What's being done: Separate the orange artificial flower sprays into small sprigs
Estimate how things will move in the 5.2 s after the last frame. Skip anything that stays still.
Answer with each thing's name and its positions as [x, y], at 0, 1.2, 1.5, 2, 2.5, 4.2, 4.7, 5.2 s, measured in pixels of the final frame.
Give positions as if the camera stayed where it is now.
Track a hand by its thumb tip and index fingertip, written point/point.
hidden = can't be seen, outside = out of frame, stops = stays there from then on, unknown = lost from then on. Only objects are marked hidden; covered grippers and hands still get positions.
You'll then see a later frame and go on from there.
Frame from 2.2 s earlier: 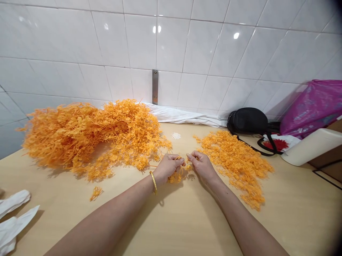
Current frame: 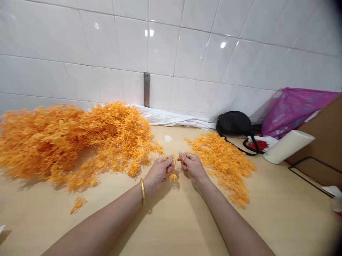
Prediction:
orange flower spray with thin stem: [174, 171] [171, 167] [172, 166] [171, 166] [171, 168] [180, 177] [175, 173] [174, 170]
left hand: [175, 156]/[173, 167] [173, 157]/[170, 161] [175, 162]/[171, 149] [178, 165]/[172, 168] [178, 164]/[172, 168] [179, 178]/[182, 179] [181, 177]/[182, 176] unknown
right hand: [183, 151]/[185, 159] [175, 161]/[176, 165] [178, 163]/[182, 171] [180, 161]/[182, 170] [190, 149]/[192, 157] [192, 148]/[194, 154] [207, 150]/[213, 148] [171, 172]/[167, 157]

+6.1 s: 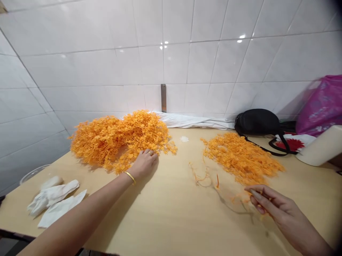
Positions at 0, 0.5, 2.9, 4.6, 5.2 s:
orange flower spray with thin stem: [227, 191] [215, 206] hidden hidden hidden
branching orange flower spray: hidden hidden hidden [163, 162] [169, 168]
left hand: [157, 160]/[157, 163] [181, 182]/[179, 186] [141, 120]/[144, 118] [124, 93]/[125, 92] [138, 147]/[142, 127]
right hand: [252, 193]/[246, 189] [264, 224]/[252, 207] [190, 162]/[188, 172] [168, 151]/[169, 157] [177, 155]/[181, 163]

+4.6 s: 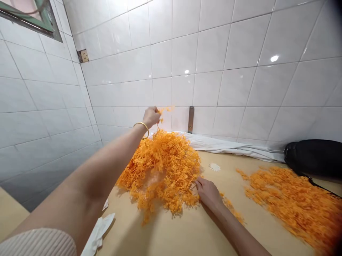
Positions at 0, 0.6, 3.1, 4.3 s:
branching orange flower spray: [192, 193] [201, 206] outside outside
left hand: [159, 115]/[159, 114] [165, 170]/[171, 149] [224, 255]/[213, 220] [239, 180]/[223, 173]
right hand: [197, 181]/[199, 189] [212, 190]/[218, 202] unknown

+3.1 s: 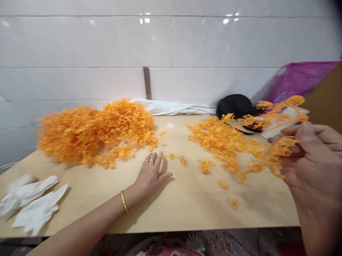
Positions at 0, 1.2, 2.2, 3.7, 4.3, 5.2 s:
branching orange flower spray: [270, 135] [266, 121] [308, 119] [175, 176] [162, 174] [175, 176]
left hand: [168, 174]/[163, 159] [184, 130]/[175, 128] [231, 148]/[228, 136] [181, 152]/[184, 150] [170, 139]/[169, 145] [179, 142]/[177, 144]
right hand: [299, 128]/[290, 130] [291, 115]/[287, 115] outside [227, 160]/[236, 159] [170, 153]/[169, 151] [176, 141]/[176, 140]

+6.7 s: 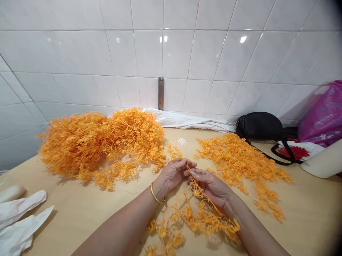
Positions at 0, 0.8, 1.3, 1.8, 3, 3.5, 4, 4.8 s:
branching orange flower spray: [192, 213] [194, 228] [191, 230] [187, 235] [188, 233] [187, 231] [183, 220] [184, 234]
left hand: [187, 159]/[192, 163] [194, 165]/[197, 172] [199, 168]/[201, 179] [203, 170]/[206, 186] [196, 168]/[191, 169] [187, 165]/[188, 166] [192, 172]/[190, 174] [201, 177]/[197, 176]
right hand: [191, 174]/[188, 173] [213, 154]/[210, 161] [200, 162]/[202, 171] unknown

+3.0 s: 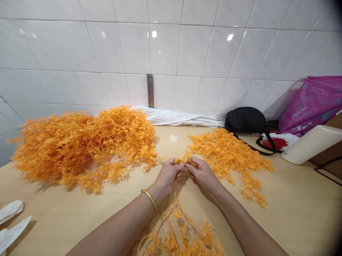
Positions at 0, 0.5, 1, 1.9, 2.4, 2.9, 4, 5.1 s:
branching orange flower spray: [179, 228] [178, 225] [174, 215] [175, 229] [176, 231] [172, 233] [177, 234] [182, 225]
left hand: [186, 163]/[182, 165] [178, 162]/[179, 162] [182, 168]/[180, 170] [191, 171]/[187, 171] [192, 173]/[191, 174] [195, 177]/[194, 178] [194, 174]/[193, 175] [195, 167]/[198, 173]

